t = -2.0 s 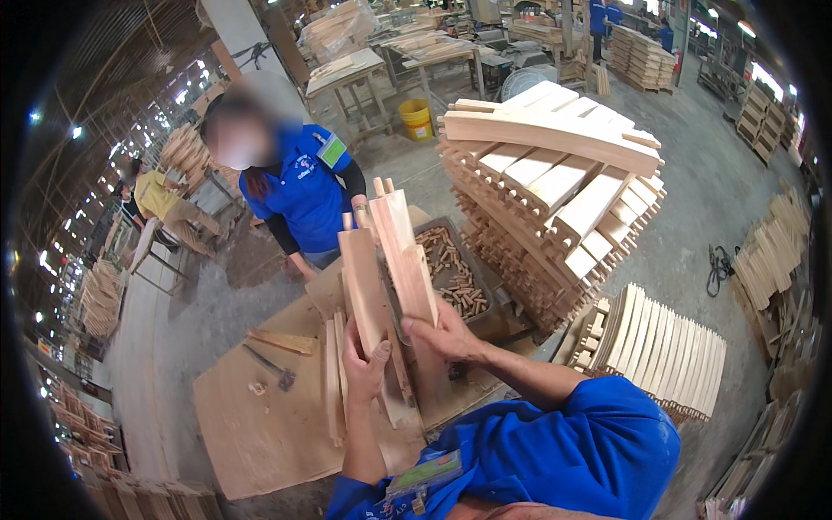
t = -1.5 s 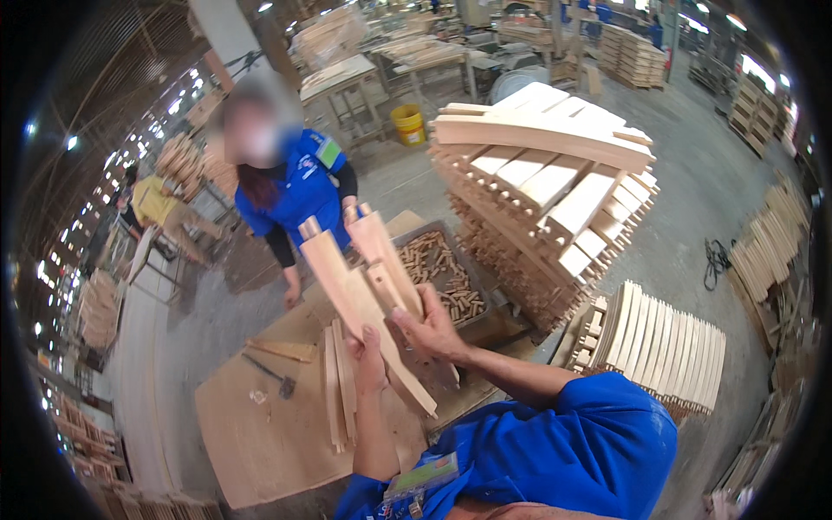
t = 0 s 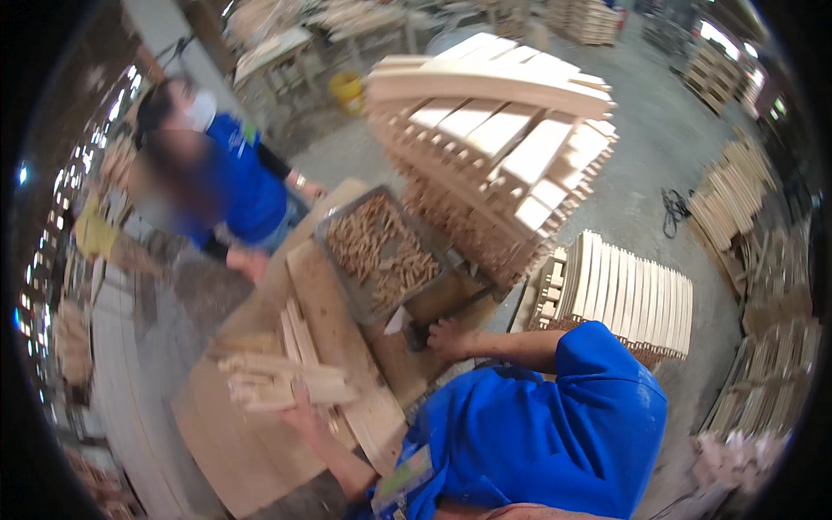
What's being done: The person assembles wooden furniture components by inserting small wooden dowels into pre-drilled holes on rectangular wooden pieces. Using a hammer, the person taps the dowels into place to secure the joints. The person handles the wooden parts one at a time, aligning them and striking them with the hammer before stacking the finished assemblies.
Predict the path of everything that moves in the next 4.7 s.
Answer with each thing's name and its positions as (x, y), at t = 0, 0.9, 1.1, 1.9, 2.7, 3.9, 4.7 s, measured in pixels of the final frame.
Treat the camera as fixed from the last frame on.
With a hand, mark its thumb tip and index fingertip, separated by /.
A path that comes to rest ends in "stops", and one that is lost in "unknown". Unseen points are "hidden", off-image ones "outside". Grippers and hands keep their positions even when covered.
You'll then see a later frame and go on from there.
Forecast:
bunch of curved wooden rails with dowels: (289, 382) (294, 347) (296, 343) (301, 324) (304, 325) (298, 324) (309, 337)
black rubber mallet: (432, 333) (438, 320) (443, 318) (418, 301) (273, 318) (214, 221) (265, 318)
left hand: (295, 379)/(270, 374) (314, 345)/(282, 336) (315, 342)/(278, 331) (331, 334)/(306, 320) (327, 330)/(296, 314) stops
right hand: (436, 351)/(430, 341) (439, 326)/(433, 315) (438, 326)/(433, 315) (407, 299)/(400, 297) (283, 326)/(262, 293) (235, 263)/(211, 216) (279, 324)/(263, 303)

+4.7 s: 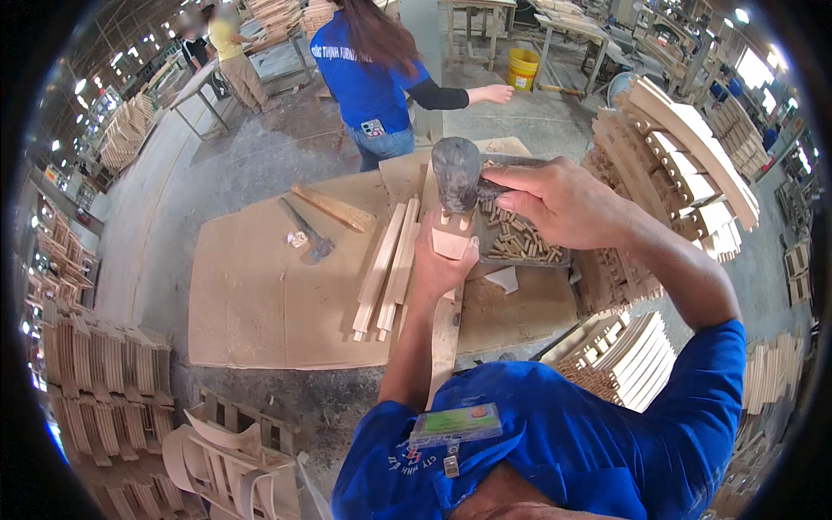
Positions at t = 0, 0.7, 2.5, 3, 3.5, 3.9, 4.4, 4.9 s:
bunch of curved wooden rails with dowels: (451, 238) (450, 225) (413, 290) (421, 227) (433, 225) (435, 228) (448, 227) (454, 228)
black rubber mallet: (489, 186) (536, 98) (471, 273) (475, 247) (547, 63) (520, 29) (502, 29) (505, 125)
left hand: (471, 242)/(453, 211) (468, 245)/(451, 218) (403, 287)/(436, 289) (457, 250)/(420, 216) (465, 248)/(430, 209) (464, 252)/(435, 213) (479, 255)/(443, 209) (487, 255)/(450, 208)
right hand: (507, 199)/(492, 172) (526, 132)/(517, 102) (446, 308)/(431, 269) (452, 255)/(446, 238) (519, 109)/(513, 62) (514, 79)/(499, 50) (488, 112)/(473, 86) (516, 149)/(498, 114)

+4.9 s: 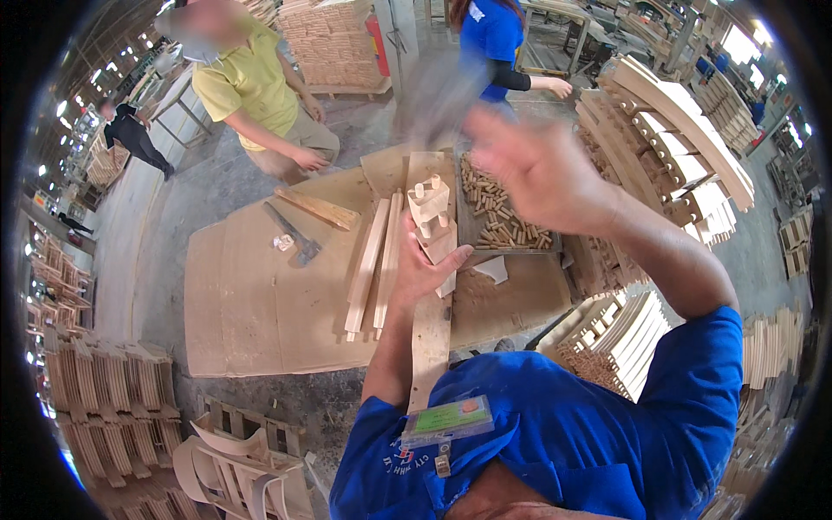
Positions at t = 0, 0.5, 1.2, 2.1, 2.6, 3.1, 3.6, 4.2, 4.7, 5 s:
bunch of curved wooden rails with dowels: (434, 224) (434, 229) (432, 227) (419, 218) (596, 129) (670, 138) (763, 236) (718, 206) stops
black rubber mallet: (468, 117) (485, 191) (475, 156) (505, 282) (515, 284) stops
left hand: (470, 248)/(429, 202) (472, 245)/(432, 201) (464, 245)/(424, 202) (442, 241)/(428, 222) (639, 63)/(622, 79) (704, 87)/(689, 92) (773, 219)/(757, 201) (681, 151)/(666, 129) (532, 199)/(524, 189) (424, 248)/(407, 240)
right hand: (483, 140)/(462, 104) (500, 199)/(480, 158) (487, 188)/(471, 151) (489, 296)/(487, 276) (524, 321)/(523, 306) (585, 329)/(578, 317) (764, 238)/(758, 216) (730, 217)/(715, 216) (732, 227)/(724, 218) (735, 248)/(729, 235)

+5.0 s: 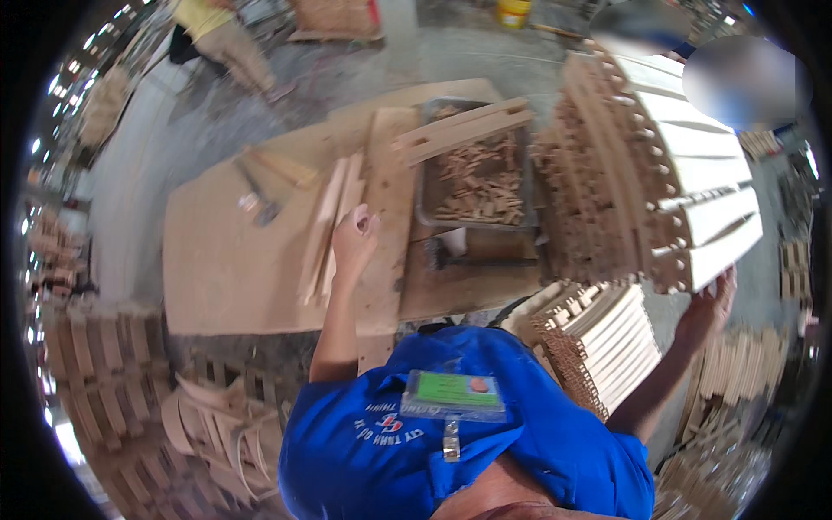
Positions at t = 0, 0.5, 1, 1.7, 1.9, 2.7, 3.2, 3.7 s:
black rubber mallet: (471, 260) (471, 260) (471, 260) (471, 260) (471, 260) (471, 260) (467, 258) (464, 278)
bunch of curved wooden rails with dowels: (329, 227) (341, 219) (316, 234) (356, 215) (359, 208) (331, 212) (315, 201) (345, 209)
left hand: (376, 216)/(362, 205) (358, 236)/(317, 204) (332, 241)/(306, 215) (315, 207)/(347, 202) (303, 207)/(339, 194) (339, 203)/(340, 177) (342, 208)/(322, 189) (379, 224)/(352, 195)
right hand: (731, 278)/(727, 259) (659, 307)/(657, 300) (472, 287)/(473, 271) (388, 251)/(402, 211) (391, 227)/(408, 193) (380, 241)/(372, 210) (473, 271)/(472, 251) (455, 280)/(451, 274)

